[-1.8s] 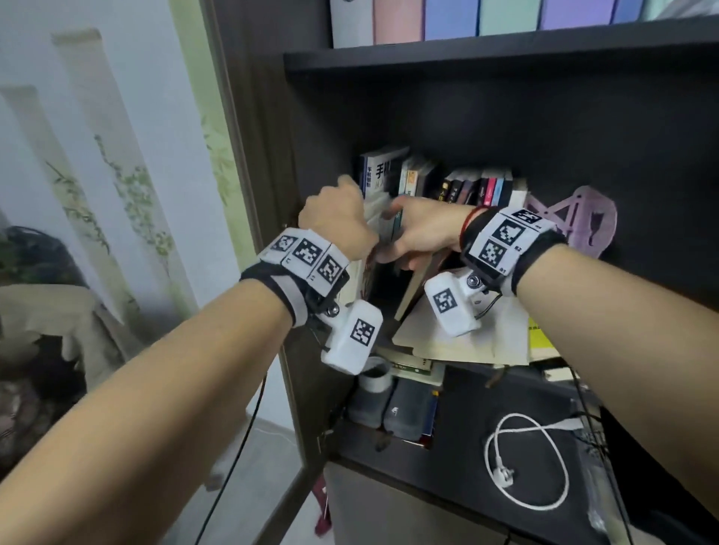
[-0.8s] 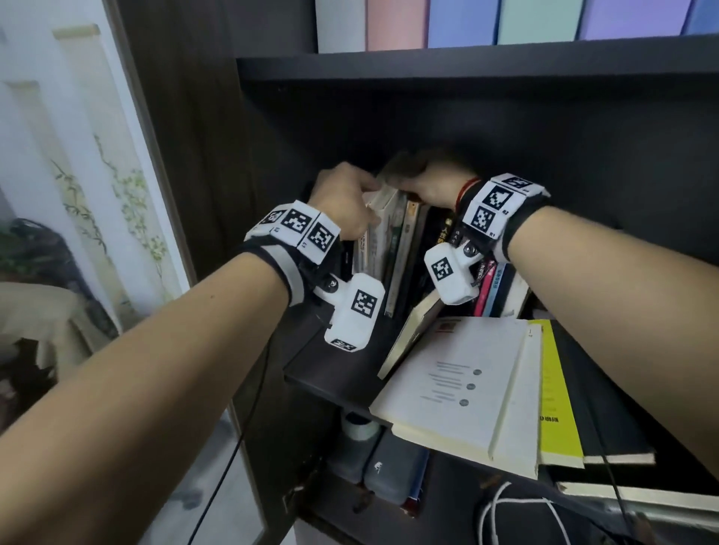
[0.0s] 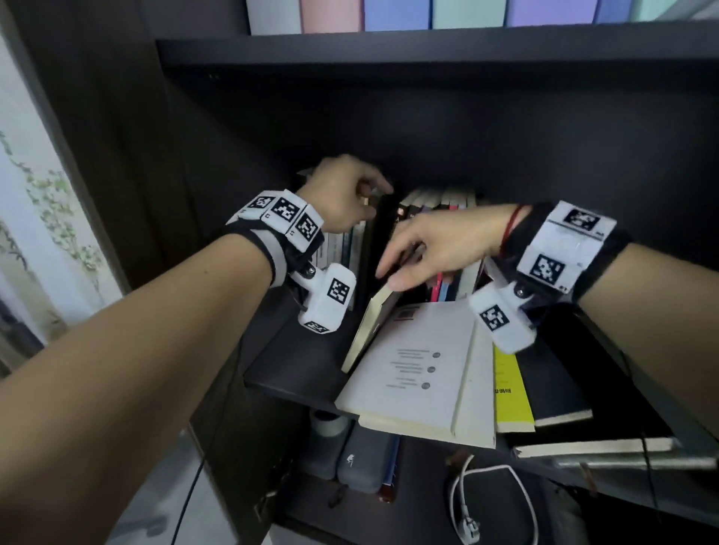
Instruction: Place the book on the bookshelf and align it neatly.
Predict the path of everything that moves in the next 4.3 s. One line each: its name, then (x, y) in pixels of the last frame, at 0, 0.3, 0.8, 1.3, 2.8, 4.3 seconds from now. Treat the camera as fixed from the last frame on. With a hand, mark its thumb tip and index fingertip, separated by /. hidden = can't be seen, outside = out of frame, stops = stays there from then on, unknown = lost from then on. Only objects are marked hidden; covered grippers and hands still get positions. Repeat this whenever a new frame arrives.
thin dark paperback: (373, 320) (385, 321) (421, 238) (415, 248) (438, 233) (438, 233)
stack of white and yellow books: (429, 369) (429, 369) (429, 369) (429, 369) (450, 290) (545, 255)
left hand: (371, 210)/(387, 190) (384, 231)/(433, 218) (382, 280)/(395, 214) (425, 228)/(397, 205) (385, 349)/(411, 302) (421, 251)/(444, 210)
right hand: (379, 290)/(378, 283) (382, 324)/(396, 299) (427, 192)/(428, 184) (424, 190)/(420, 191) (493, 282)/(480, 299) (548, 242)/(557, 235)

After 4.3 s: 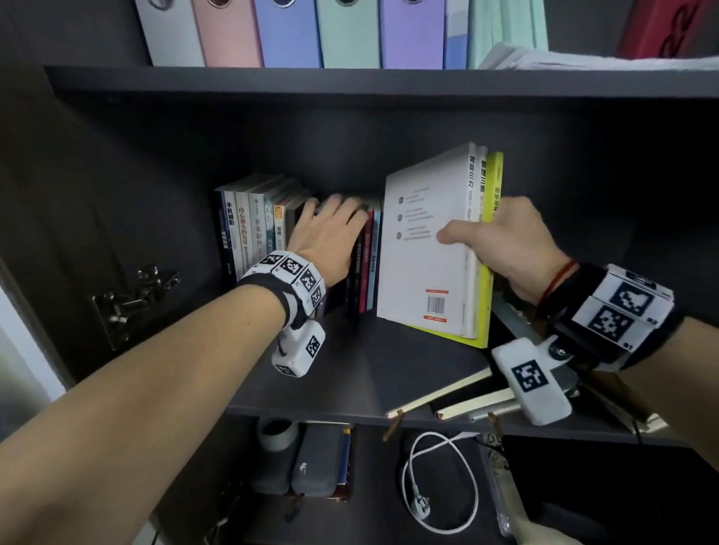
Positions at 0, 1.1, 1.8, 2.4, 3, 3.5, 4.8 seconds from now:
stack of white and yellow books: (438, 245) (362, 276) (341, 253) (319, 272) (337, 252) (334, 256) (353, 249)
left hand: (344, 254)/(359, 216) (325, 232)/(320, 210) (322, 212)/(328, 215) (338, 265)/(348, 214) (346, 266)/(340, 197) (331, 281)/(339, 203) (395, 257)/(392, 249)
right hand: (439, 234)/(447, 228) (350, 256)/(370, 257) (327, 243)/(345, 239) (305, 310)/(339, 282) (334, 289)/(368, 293) (345, 277)/(374, 287) (409, 281)/(406, 279)

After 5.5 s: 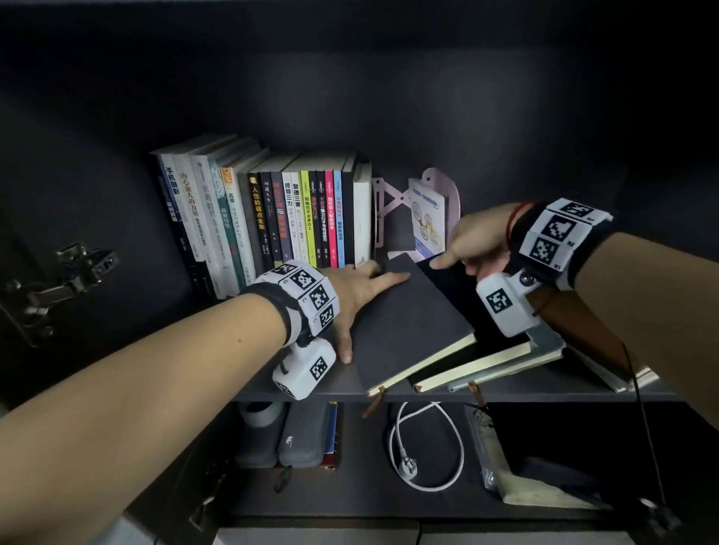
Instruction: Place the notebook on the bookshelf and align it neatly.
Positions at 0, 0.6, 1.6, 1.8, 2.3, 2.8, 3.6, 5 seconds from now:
pair of black notebooks: (418, 324) (437, 330) (423, 240) (395, 228) (405, 225) (411, 219) (410, 213) (405, 213)
small illustrated booklet: (427, 218) (427, 218) (438, 252) (441, 261) (432, 248) (451, 197) stops
left hand: (344, 361)/(403, 272) (392, 387)/(448, 284) (387, 251)/(375, 211) (365, 224)/(342, 209) (375, 209)/(352, 228) (398, 185)/(370, 196) (415, 209)/(360, 186) (409, 254)/(372, 194)
right hand: (430, 268)/(458, 266) (459, 294)/(501, 323) (453, 177)/(454, 208) (442, 243)/(428, 250) (413, 293)/(415, 286) (422, 268)/(432, 273) (383, 257)/(399, 248) (385, 231)/(410, 243)

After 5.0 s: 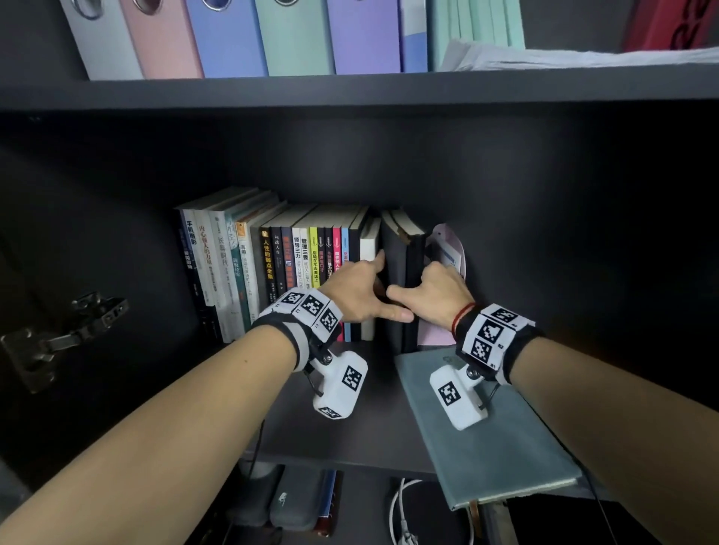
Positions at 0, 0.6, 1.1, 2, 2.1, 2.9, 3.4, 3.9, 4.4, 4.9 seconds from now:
pair of black notebooks: (401, 279) (413, 295) (472, 284) (397, 281) (399, 283) (393, 256) stops
blue-grey notebook: (485, 429) (485, 429) (485, 429) (485, 429) (485, 429) outside outside (465, 364) (438, 357) (428, 386)
brown leather notebook: hidden hidden hidden hidden hidden (597, 406) (580, 396) (560, 399) (612, 329) (517, 325)
left hand: (411, 313)/(380, 249) (410, 326)/(378, 251) (404, 311)/(388, 284) (398, 300)/(372, 289) (398, 304)/(367, 295) (455, 483)/(484, 373) (493, 441)/(509, 417) (423, 281)/(406, 293) (403, 289)/(389, 293) (398, 288)/(394, 295)
right hand: (389, 288)/(415, 302) (406, 285)/(430, 287) (458, 250)/(480, 267) (386, 289)/(401, 292) (394, 296)/(419, 301) (537, 393)/(565, 368) (573, 422)/(567, 348) (565, 455)/(561, 367) (617, 283)/(620, 282) (546, 296)/(527, 303)

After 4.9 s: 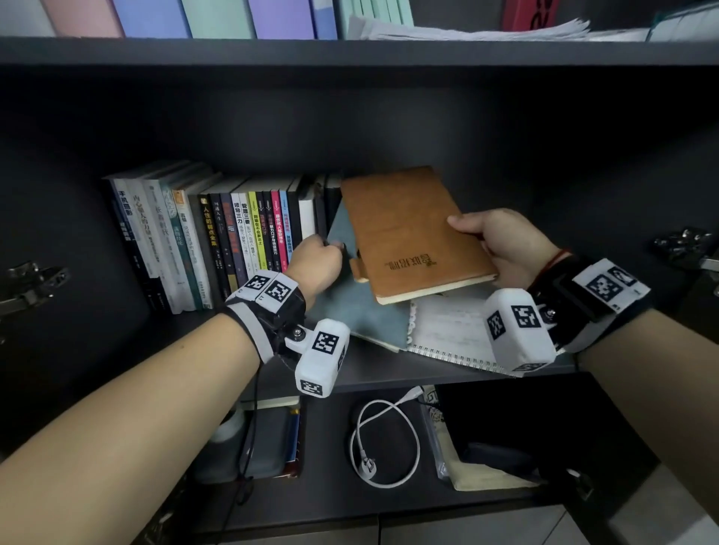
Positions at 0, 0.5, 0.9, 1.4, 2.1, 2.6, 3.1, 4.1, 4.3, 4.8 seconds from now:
blue-grey notebook: (359, 294) (346, 291) (357, 295) (338, 276) (337, 277) (280, 251) (299, 264) (393, 266) (398, 258) (416, 249)
brown leather notebook: (416, 234) (403, 236) (426, 177) (358, 250) (385, 256) (364, 266) (318, 271) (433, 269) (437, 261) (453, 263)
left hand: (336, 240)/(333, 248) (328, 232)/(329, 235) (331, 256)/(347, 226) (298, 255)/(308, 253) (319, 266)/(305, 252) (276, 222)/(275, 210) (284, 176)/(297, 228) (345, 235)/(355, 236) (346, 237)/(357, 239) (357, 205)/(375, 235)
right hand: (449, 229)/(436, 237) (440, 219)/(425, 229) (459, 190)/(459, 176) (392, 290)/(369, 246) (365, 244)/(357, 233) (383, 230)/(376, 236) (283, 269)/(327, 234) (395, 255)/(407, 224) (399, 247)/(414, 219) (415, 237)/(432, 207)

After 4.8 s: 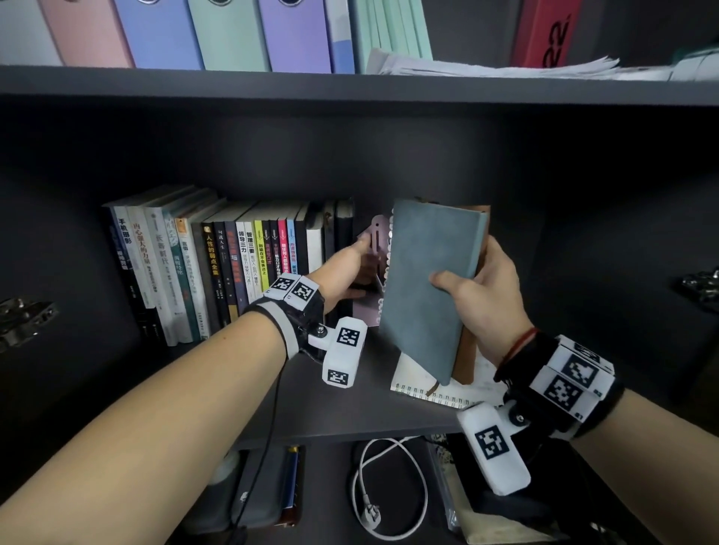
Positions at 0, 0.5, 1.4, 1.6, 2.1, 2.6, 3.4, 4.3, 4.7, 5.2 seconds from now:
blue-grey notebook: (433, 288) (426, 290) (370, 269) (369, 267) (361, 262) (397, 259) stops
brown leather notebook: (472, 303) (464, 295) (381, 270) (380, 267) (373, 262) (406, 257) stops
pair of white spiral notebooks: (455, 382) (455, 382) (455, 382) (455, 382) (455, 382) (483, 377) (503, 343) (423, 295) (427, 286) (409, 290)
small illustrated booklet: (380, 275) hidden hidden hidden (396, 260) (396, 260) (396, 260) hidden hidden hidden
left hand: (367, 236)/(384, 266) (375, 191)/(402, 238) (384, 247)/(376, 242) (374, 263)/(356, 246) (362, 268)/(333, 261) (462, 366)/(407, 353) (489, 327)/(462, 336) (399, 241)/(407, 263) (398, 211)/(397, 247) (402, 199)/(406, 227)
right hand: (430, 274)/(448, 242) (411, 284)/(426, 256) (345, 300)/(379, 255) (350, 303)/(370, 271) (362, 292)/(377, 287) (482, 372)/(490, 348) (503, 337)/(513, 340) (422, 301)/(417, 296) (420, 294)/(419, 291) (384, 322)/(383, 298)

